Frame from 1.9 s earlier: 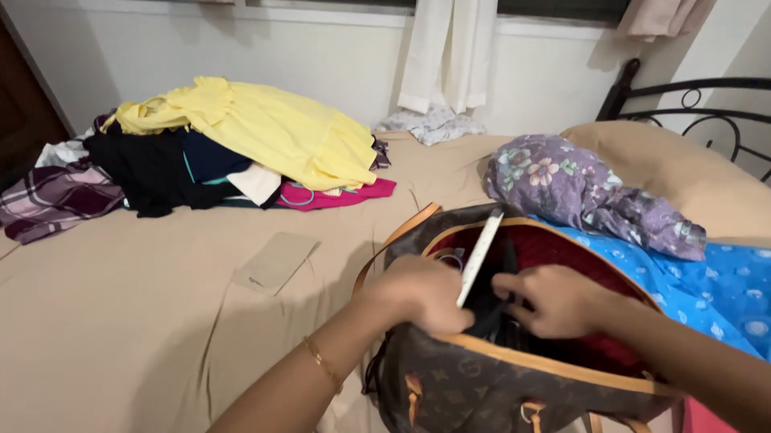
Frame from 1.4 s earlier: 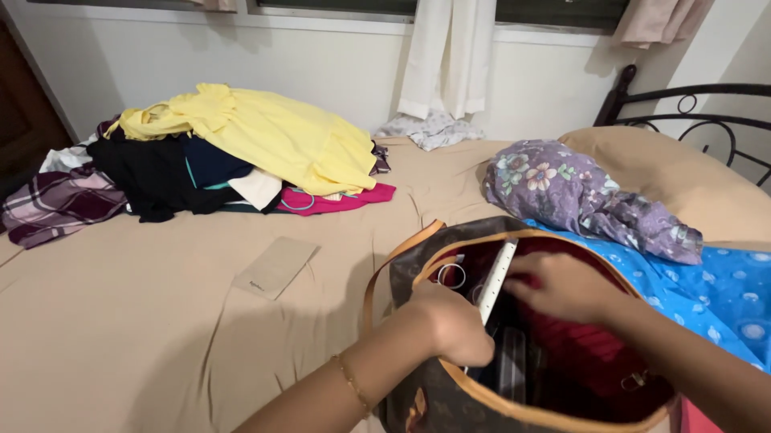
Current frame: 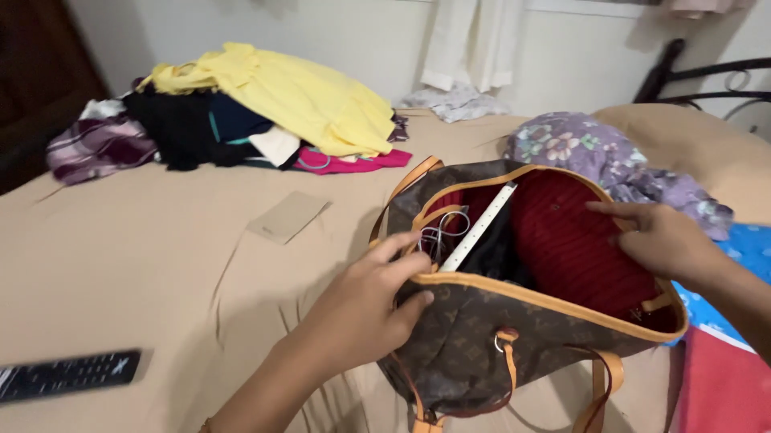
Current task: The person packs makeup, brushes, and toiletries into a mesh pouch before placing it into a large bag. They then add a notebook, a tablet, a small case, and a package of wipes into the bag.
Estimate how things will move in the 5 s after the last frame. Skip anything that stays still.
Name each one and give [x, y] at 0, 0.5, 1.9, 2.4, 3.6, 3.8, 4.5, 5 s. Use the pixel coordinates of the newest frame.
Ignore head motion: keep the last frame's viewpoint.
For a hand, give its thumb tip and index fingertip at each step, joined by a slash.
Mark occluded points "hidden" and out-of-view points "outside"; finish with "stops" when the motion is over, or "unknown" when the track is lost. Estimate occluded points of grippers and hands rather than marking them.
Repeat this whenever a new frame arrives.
brown monogram tote bag: [524, 289] [521, 284] [520, 289] [513, 282] [506, 280] [489, 263] [444, 290] [462, 285]
left hand: [422, 304]/[425, 274] [425, 323]/[414, 291] [454, 325]/[405, 278] [436, 306]/[421, 303] [392, 337]/[378, 332] [363, 280]/[350, 278] [347, 333]/[330, 268] [278, 261]/[288, 212]
right hand: [621, 244]/[595, 207] [627, 226]/[586, 198] [619, 236]/[590, 208] [619, 249]/[603, 210] [659, 315]/[627, 221] [641, 297]/[629, 205] [553, 274]/[525, 230] [652, 284]/[624, 254]

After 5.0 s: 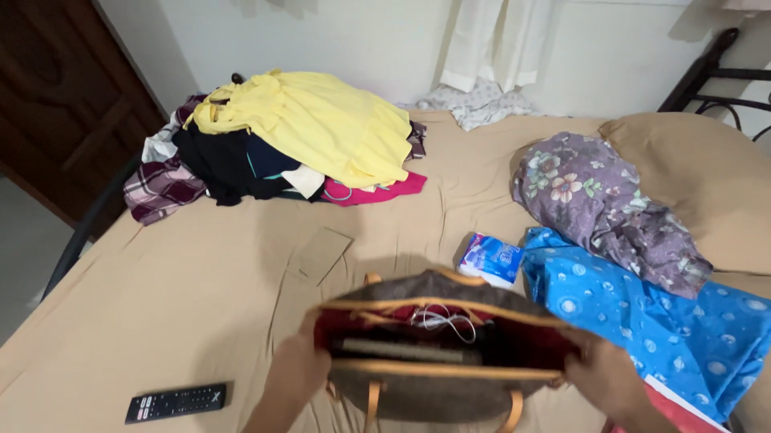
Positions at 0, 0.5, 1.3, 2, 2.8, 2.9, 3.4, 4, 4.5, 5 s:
brown monogram tote bag: [440, 346] [441, 346] [438, 335] [412, 296] [437, 347] stops
blue and white package of wipes: [492, 260] [492, 260] [492, 260] [492, 260] [493, 260] [497, 252] [518, 250] [457, 354] [452, 374] [458, 320]
white polka-dot notebook: [407, 351] [407, 351] [407, 351] [411, 357] [414, 362] [421, 359] [438, 354] [399, 335] [421, 313] [399, 310]
left hand: [316, 348]/[320, 305] [320, 362]/[336, 310] [320, 344]/[340, 289] [345, 333]/[346, 297] [393, 379]/[381, 380] [395, 371]/[383, 378] [403, 346]/[395, 355] [397, 344]/[405, 341] [382, 352]/[405, 305] [385, 367]/[408, 298]
right hand: [572, 355]/[562, 324] [564, 362]/[548, 313] [555, 358]/[542, 327] [498, 276]/[512, 278] [522, 272]/[519, 272] [528, 266]/[528, 264] [554, 264]/[557, 255] [504, 343]/[471, 321] [485, 408]/[463, 358] [479, 296]/[475, 294]

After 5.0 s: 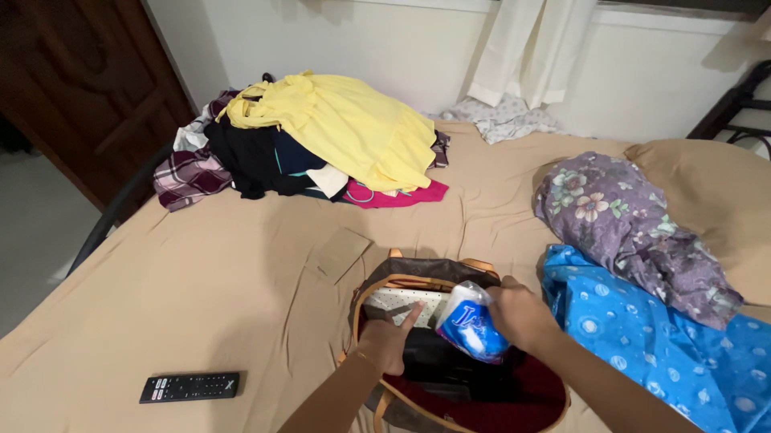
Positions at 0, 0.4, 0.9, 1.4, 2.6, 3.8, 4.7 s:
blue and white package of wipes: [472, 322] [465, 334] [487, 324] [492, 382] hidden [482, 363] [482, 363]
thin brown paper notebook: [339, 255] [339, 255] [339, 255] [339, 255] [339, 255] [365, 232] [467, 371]
white polka-dot notebook: [412, 308] [416, 302] [420, 305] [434, 310] [414, 307] [418, 297] [419, 304]
left hand: [391, 365]/[420, 298] [400, 362]/[418, 299] [401, 361]/[419, 308] [396, 341]/[422, 313] [365, 270]/[371, 278] [343, 261]/[343, 239] [428, 333]/[444, 345]
right hand: [492, 302]/[488, 299] [482, 350]/[472, 305] [508, 325]/[492, 297] [520, 381]/[509, 375] [451, 323]/[440, 318] [466, 331]/[453, 310] [478, 314]/[458, 304]

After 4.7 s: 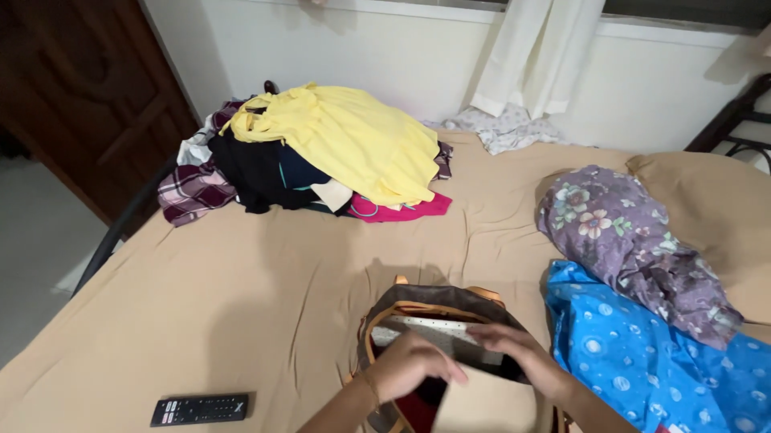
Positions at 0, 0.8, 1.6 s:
thin brown paper notebook: [484, 404] [433, 362] hidden
left hand: [444, 365]/[460, 378] [413, 423]/[415, 406] [400, 399]/[400, 391]
right hand: [492, 343]/[471, 331] [477, 358]/[455, 349] [487, 308]/[487, 306]

